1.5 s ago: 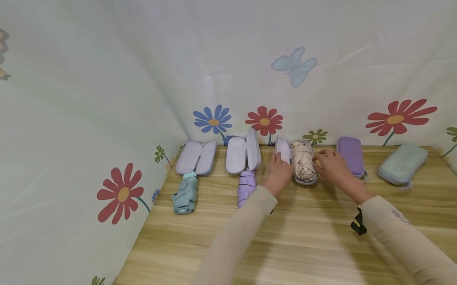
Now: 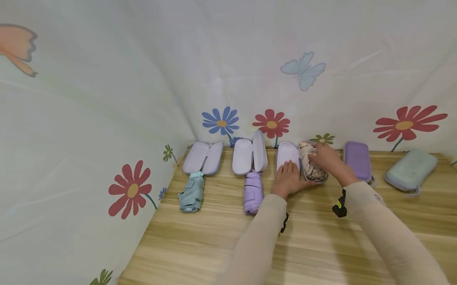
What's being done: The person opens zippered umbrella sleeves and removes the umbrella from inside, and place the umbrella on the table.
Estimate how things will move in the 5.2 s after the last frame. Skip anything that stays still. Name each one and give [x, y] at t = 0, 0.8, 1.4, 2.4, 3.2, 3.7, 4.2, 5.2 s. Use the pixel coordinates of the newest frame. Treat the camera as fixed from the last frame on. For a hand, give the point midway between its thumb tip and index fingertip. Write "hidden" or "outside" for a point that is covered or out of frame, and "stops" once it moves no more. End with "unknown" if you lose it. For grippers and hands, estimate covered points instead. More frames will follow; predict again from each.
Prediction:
beige patterned folded umbrella: [313, 162] [314, 161] [314, 161] [315, 162] [315, 162] [318, 158] [326, 192] [312, 203]
left hand: [298, 170] [300, 168] [300, 167] [293, 164] stops
right hand: [304, 150] [303, 151] [302, 153] [305, 153] [306, 152] [308, 148] [314, 178] [298, 190]

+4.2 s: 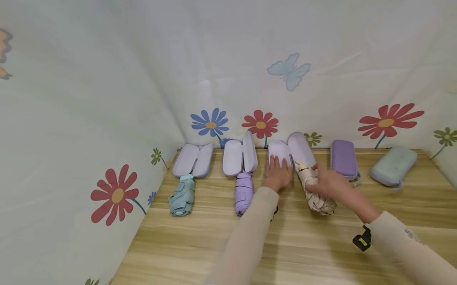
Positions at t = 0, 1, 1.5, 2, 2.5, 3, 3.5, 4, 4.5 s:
beige patterned folded umbrella: [315, 190] [302, 201] [302, 201] [303, 201] [298, 201] [296, 197] stops
right hand: [303, 177] [288, 189] [289, 189] [288, 188] [285, 187] [302, 175] [343, 165] [362, 172] [367, 177]

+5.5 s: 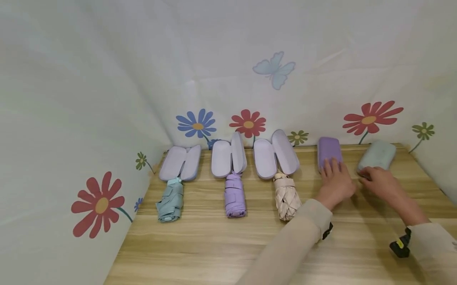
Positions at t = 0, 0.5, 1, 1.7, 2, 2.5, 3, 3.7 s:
purple zippered umbrella case: [331, 156] [331, 156] [334, 162] [335, 163] [334, 164] [335, 168] [338, 180] [337, 177]
left hand: [340, 170] [337, 171] [331, 169] [332, 161] [329, 159] [331, 163] [339, 176] [348, 175]
right hand: [352, 175] [350, 174] [350, 173] [349, 172] [353, 172] [366, 173] [363, 169] [364, 168]

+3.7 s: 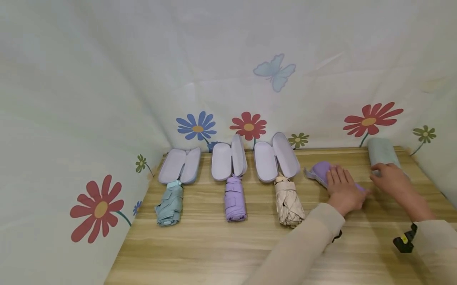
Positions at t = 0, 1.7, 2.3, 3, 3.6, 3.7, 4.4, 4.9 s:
left hand: [349, 178] [344, 175] [349, 181] [349, 180] [348, 177] [347, 177] [343, 173] [342, 188]
right hand: [366, 171] [358, 174] [353, 175] [354, 175] [365, 183] [365, 185] [359, 186] [351, 170]

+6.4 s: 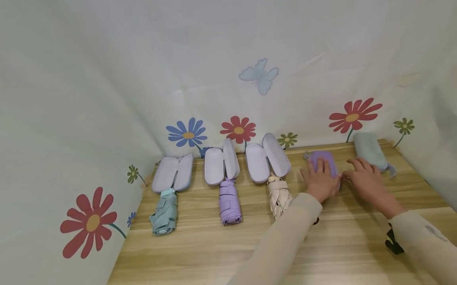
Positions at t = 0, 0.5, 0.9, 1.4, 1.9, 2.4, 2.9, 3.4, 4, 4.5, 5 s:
left hand: [326, 166] [326, 168] [326, 167] [325, 165] [324, 165] [325, 164] [324, 164] [324, 172] [329, 179] [330, 176] [329, 172]
right hand: [336, 176] [330, 166] [332, 167] [340, 170] [344, 171] [344, 181] [341, 189] [346, 173] [335, 159] [337, 164] [334, 170]

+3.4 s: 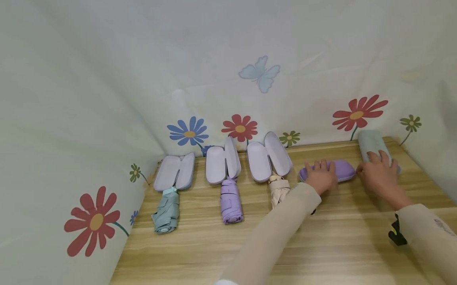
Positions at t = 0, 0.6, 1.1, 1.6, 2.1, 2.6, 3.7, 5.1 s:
left hand: [327, 171] [332, 178] [332, 175] [331, 171] [330, 169] [331, 170] [328, 171] [347, 169]
right hand: [349, 172] [338, 158] [340, 163] [337, 169] [335, 176] [335, 179] [344, 156] [356, 153]

